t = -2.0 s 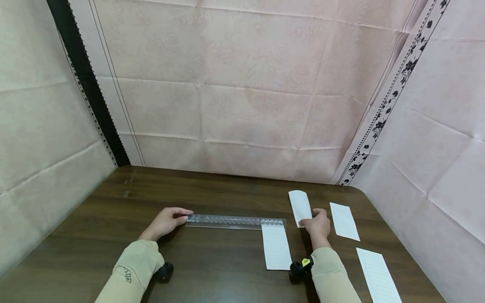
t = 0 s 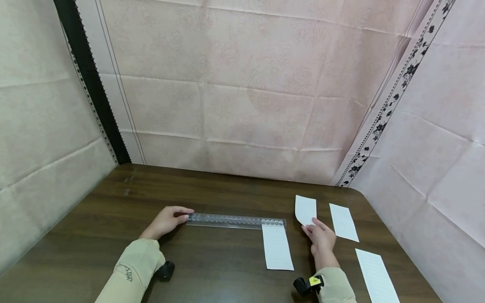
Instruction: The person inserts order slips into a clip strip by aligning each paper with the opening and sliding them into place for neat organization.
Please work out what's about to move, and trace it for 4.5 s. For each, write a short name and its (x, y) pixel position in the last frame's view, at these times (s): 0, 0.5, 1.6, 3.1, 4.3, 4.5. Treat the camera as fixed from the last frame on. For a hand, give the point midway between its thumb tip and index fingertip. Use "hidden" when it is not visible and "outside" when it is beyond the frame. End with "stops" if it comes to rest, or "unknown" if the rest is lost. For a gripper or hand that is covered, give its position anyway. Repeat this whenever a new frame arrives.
white paper order slip: (306, 210) (300, 210) (288, 209) (268, 211) (255, 212) (252, 214)
right hand: (307, 224) (301, 223) (290, 221) (271, 223) (256, 224) (254, 225)

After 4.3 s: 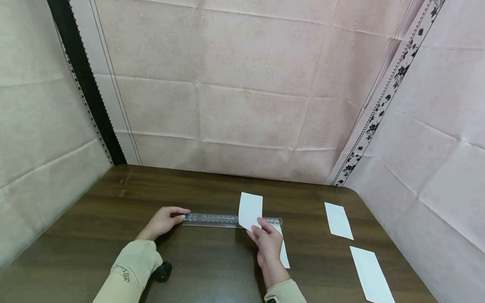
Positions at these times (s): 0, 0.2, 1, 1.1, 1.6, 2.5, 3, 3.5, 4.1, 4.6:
white paper order slip: (251, 211) (248, 213) (240, 217) (239, 218) (233, 221) (220, 226) (213, 228) (207, 230) (202, 235) (197, 238)
right hand: (252, 223) (251, 224) (242, 229) (240, 229) (234, 232) (221, 237) (215, 241) (210, 243) (204, 247) (199, 250)

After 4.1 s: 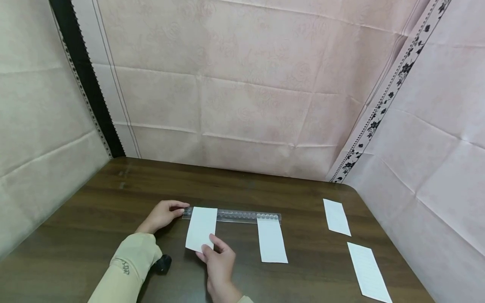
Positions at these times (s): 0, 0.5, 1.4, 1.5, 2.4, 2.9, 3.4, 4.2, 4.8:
white paper order slip: (202, 230) (196, 233) (192, 237) (192, 236) (194, 231) (193, 231) (194, 231) (198, 231) (201, 232)
right hand: (203, 241) (198, 245) (194, 247) (194, 246) (197, 244) (197, 244) (197, 244) (201, 245) (204, 245)

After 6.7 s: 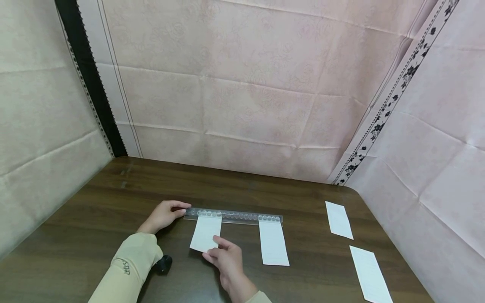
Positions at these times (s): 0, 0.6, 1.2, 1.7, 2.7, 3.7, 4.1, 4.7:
white paper order slip: (206, 232) (210, 232) (214, 232) (217, 232) (222, 233) (229, 234) (232, 233) (235, 234)
right hand: (209, 245) (212, 245) (217, 245) (220, 245) (225, 245) (233, 246) (236, 246) (239, 247)

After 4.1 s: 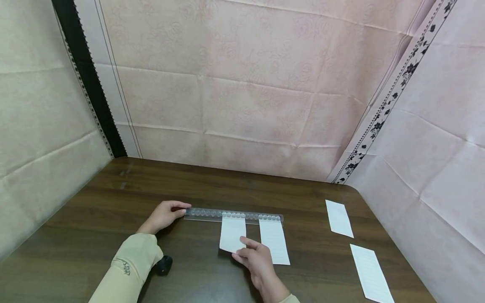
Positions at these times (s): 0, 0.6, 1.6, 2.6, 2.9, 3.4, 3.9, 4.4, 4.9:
white paper order slip: (233, 233) (236, 234) (241, 234) (246, 235) (247, 234) (247, 235) (247, 237) stops
right hand: (236, 246) (240, 247) (245, 246) (250, 247) (251, 247) (252, 246) (261, 242) (271, 242) (278, 242)

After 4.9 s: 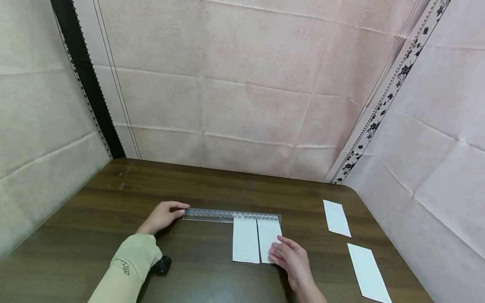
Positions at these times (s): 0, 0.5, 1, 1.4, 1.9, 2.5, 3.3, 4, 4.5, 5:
right hand: (276, 241) (280, 241) (286, 241) (290, 241) (296, 242) (305, 242) (318, 244) (329, 247) (337, 249) (349, 253)

